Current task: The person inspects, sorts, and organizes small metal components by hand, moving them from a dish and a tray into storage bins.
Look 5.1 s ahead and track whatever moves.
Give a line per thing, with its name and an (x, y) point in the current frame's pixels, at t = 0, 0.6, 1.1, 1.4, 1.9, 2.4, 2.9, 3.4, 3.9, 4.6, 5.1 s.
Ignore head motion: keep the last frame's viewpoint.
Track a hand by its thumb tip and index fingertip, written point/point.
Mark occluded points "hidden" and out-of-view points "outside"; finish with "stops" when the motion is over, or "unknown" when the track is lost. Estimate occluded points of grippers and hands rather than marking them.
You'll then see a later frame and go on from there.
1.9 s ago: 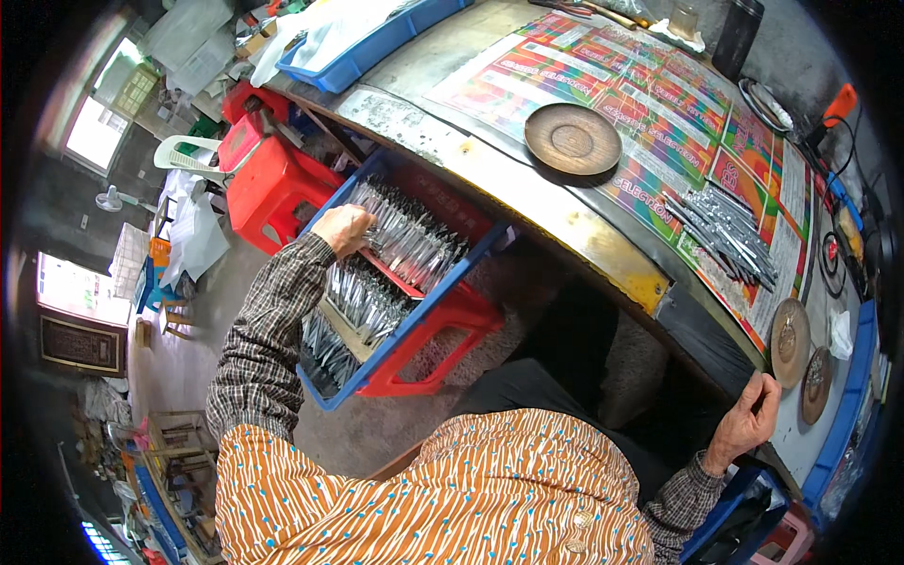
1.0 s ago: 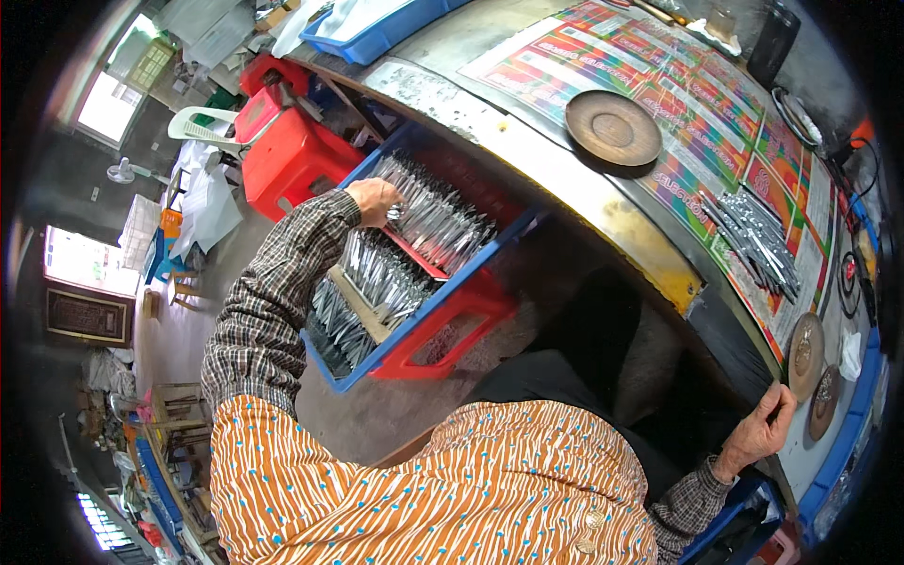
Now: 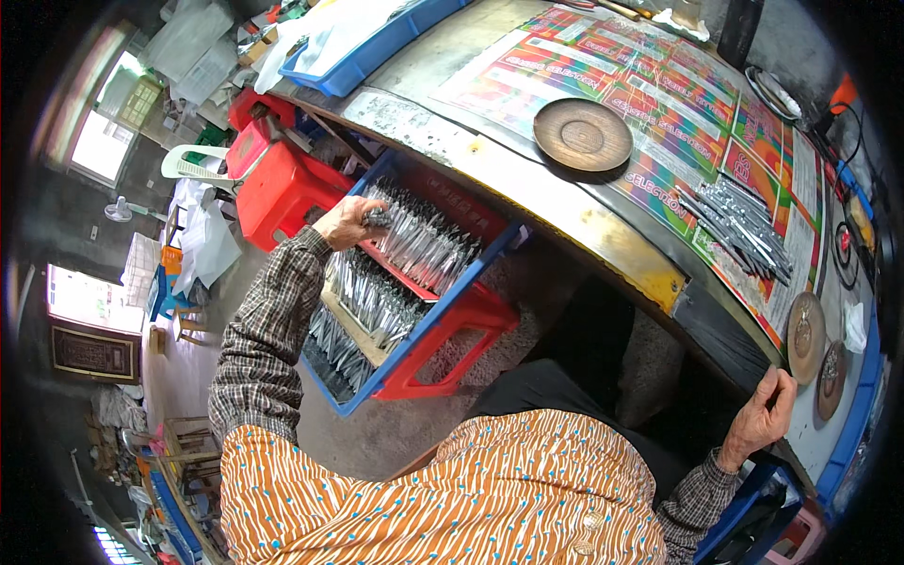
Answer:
bunch of slim metal pieces: (376, 219) (406, 207) (406, 224) hidden hidden hidden hidden hidden hidden hidden hidden
left hand: (384, 236)/(379, 221) (413, 212)/(408, 210) (427, 232)/(405, 209) (417, 248)/(397, 214) (432, 251)/(399, 211) (429, 249)/(422, 199) (430, 249)/(425, 218) (434, 244)/(430, 211) (369, 252)/(367, 225) (365, 238)/(366, 235) (376, 238)/(366, 236)

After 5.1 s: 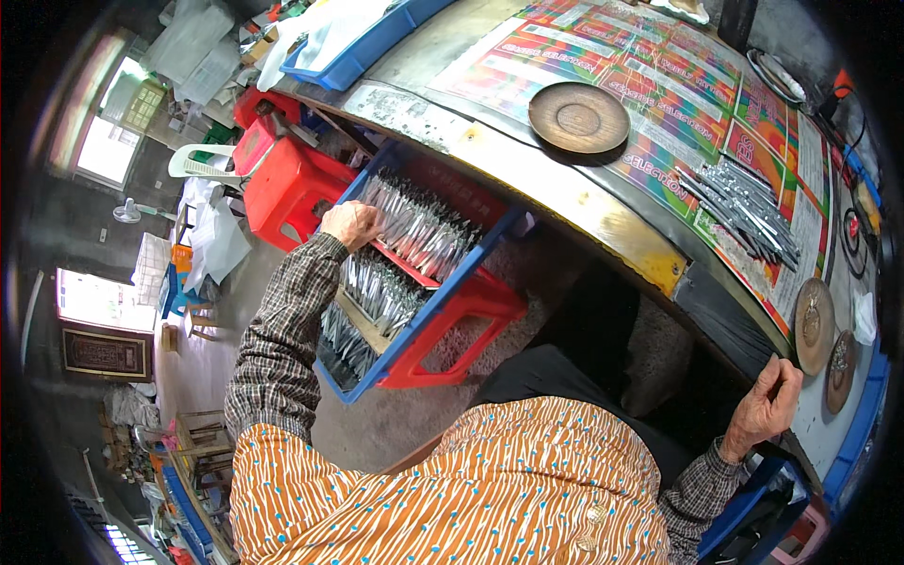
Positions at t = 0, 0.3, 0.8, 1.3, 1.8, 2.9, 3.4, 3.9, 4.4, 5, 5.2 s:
left hand: (380, 227)/(371, 226) (376, 225)/(367, 225) (362, 224)/(358, 219) (360, 219)/(357, 215) (388, 206)/(392, 203) (348, 299)/(355, 300) (345, 302)/(350, 303) (343, 307)/(347, 305) (355, 308)/(355, 306) (368, 292)/(368, 267) (372, 310)/(363, 273)

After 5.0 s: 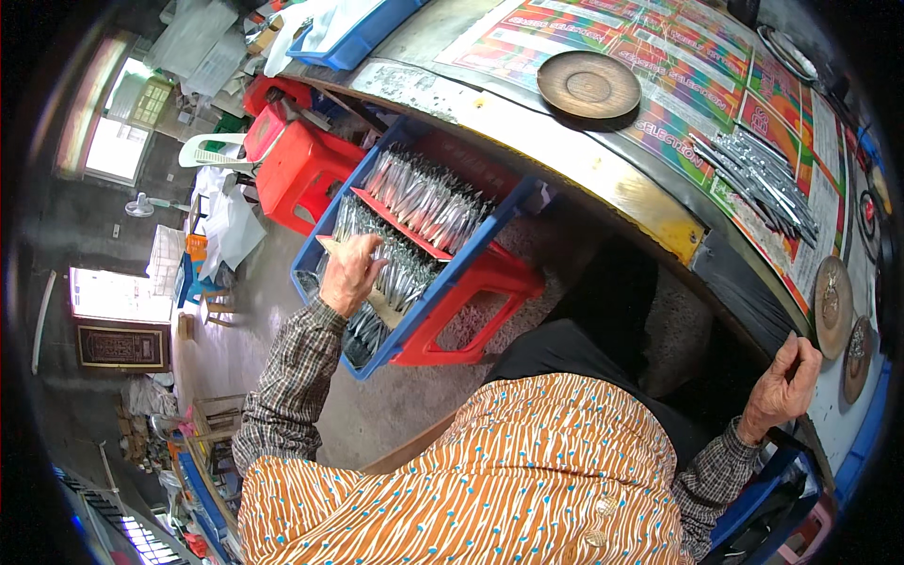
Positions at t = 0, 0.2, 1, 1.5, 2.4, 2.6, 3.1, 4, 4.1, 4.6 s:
slim silver metal piece: hidden hidden hidden hidden hidden hidden (744, 213) (761, 286) (755, 314) (747, 341)
left hand: (383, 267)/(382, 243) (387, 286)/(378, 249) (373, 286)/(368, 247) (479, 254)/(502, 225) (682, 201)/(698, 194) (701, 194)/(716, 188) (719, 207)/(732, 201) (748, 293)/(756, 280) (748, 325)/(758, 308) (738, 350)/(750, 334)
right hand: (792, 334)/(795, 339) (791, 334)/(795, 338) (799, 335)/(808, 339) (805, 328)/(830, 315) (801, 333)/(815, 326) (803, 335)/(814, 331) (803, 334)/(814, 335) (792, 354)/(802, 354) (778, 357)/(788, 349) (755, 356)/(769, 352)

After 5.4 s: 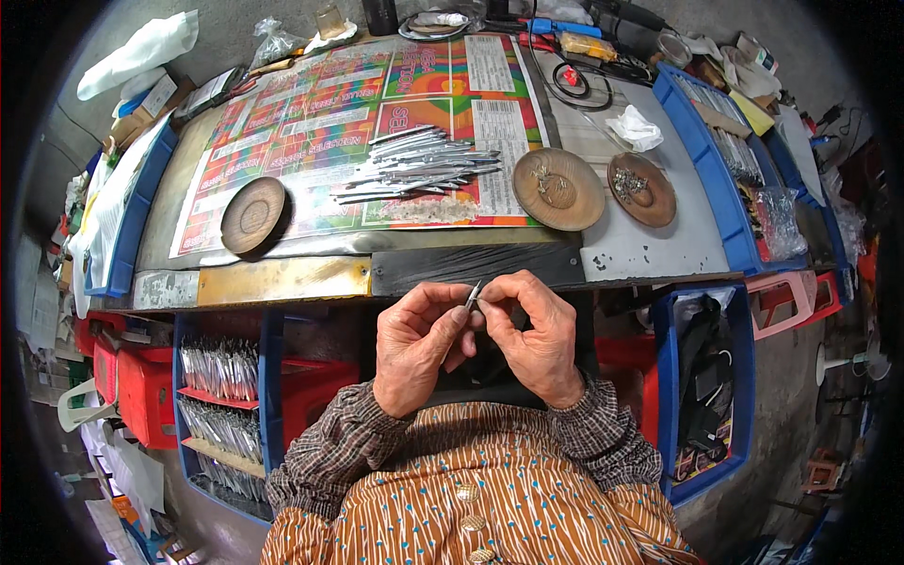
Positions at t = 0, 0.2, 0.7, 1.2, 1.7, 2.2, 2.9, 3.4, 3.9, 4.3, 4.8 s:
slim silver metal piece: (472, 298) (473, 297) (474, 296) (473, 298) (483, 295) (500, 297) (482, 275) (481, 283) (485, 295) (484, 304) (489, 302)
left hand: (462, 308)/(467, 292) (462, 309)/(469, 293) (463, 311)/(473, 294) (462, 311)/(471, 291) (468, 316)/(478, 293) (484, 305)/(500, 283) (460, 292)/(474, 276) (467, 300)/(476, 285) (473, 310)/(480, 294) (475, 316)/(482, 301) (477, 317)/(483, 302)
right hand: (488, 304)/(491, 294) (488, 302)/(491, 290) (485, 302)/(492, 289) (483, 300)/(496, 285) (486, 300)/(491, 278) (510, 294)/(510, 286) (620, 219)/(628, 199) (614, 229)/(621, 226) (502, 305)/(506, 293) (490, 314)/(496, 302) (494, 305)/(506, 291)

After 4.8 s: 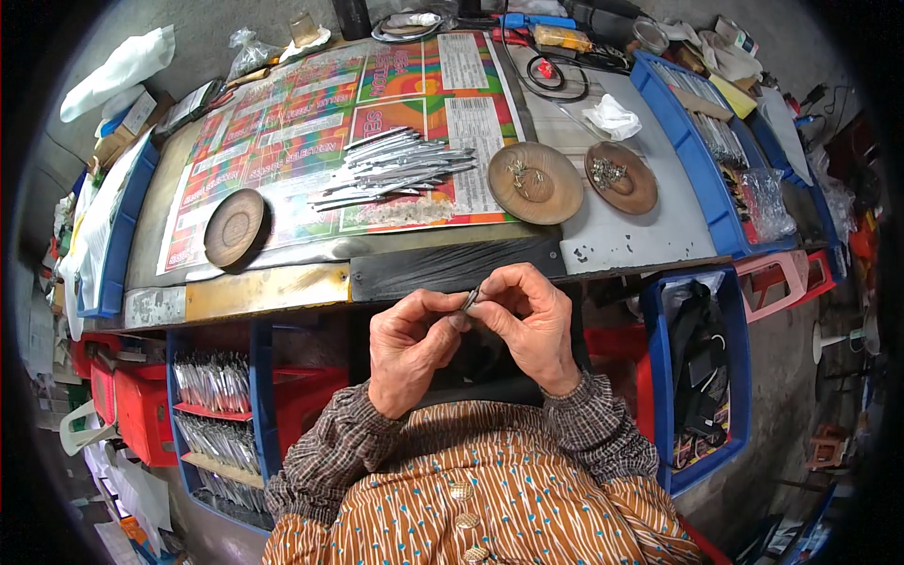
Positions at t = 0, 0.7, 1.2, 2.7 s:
left hand: (458, 317)/(464, 302) (451, 315)/(458, 301) (452, 313)/(458, 300) (435, 312)/(444, 298)
right hand: (474, 304)/(486, 289) (469, 308)/(478, 295) (466, 300)/(476, 292) (478, 280)/(496, 281)

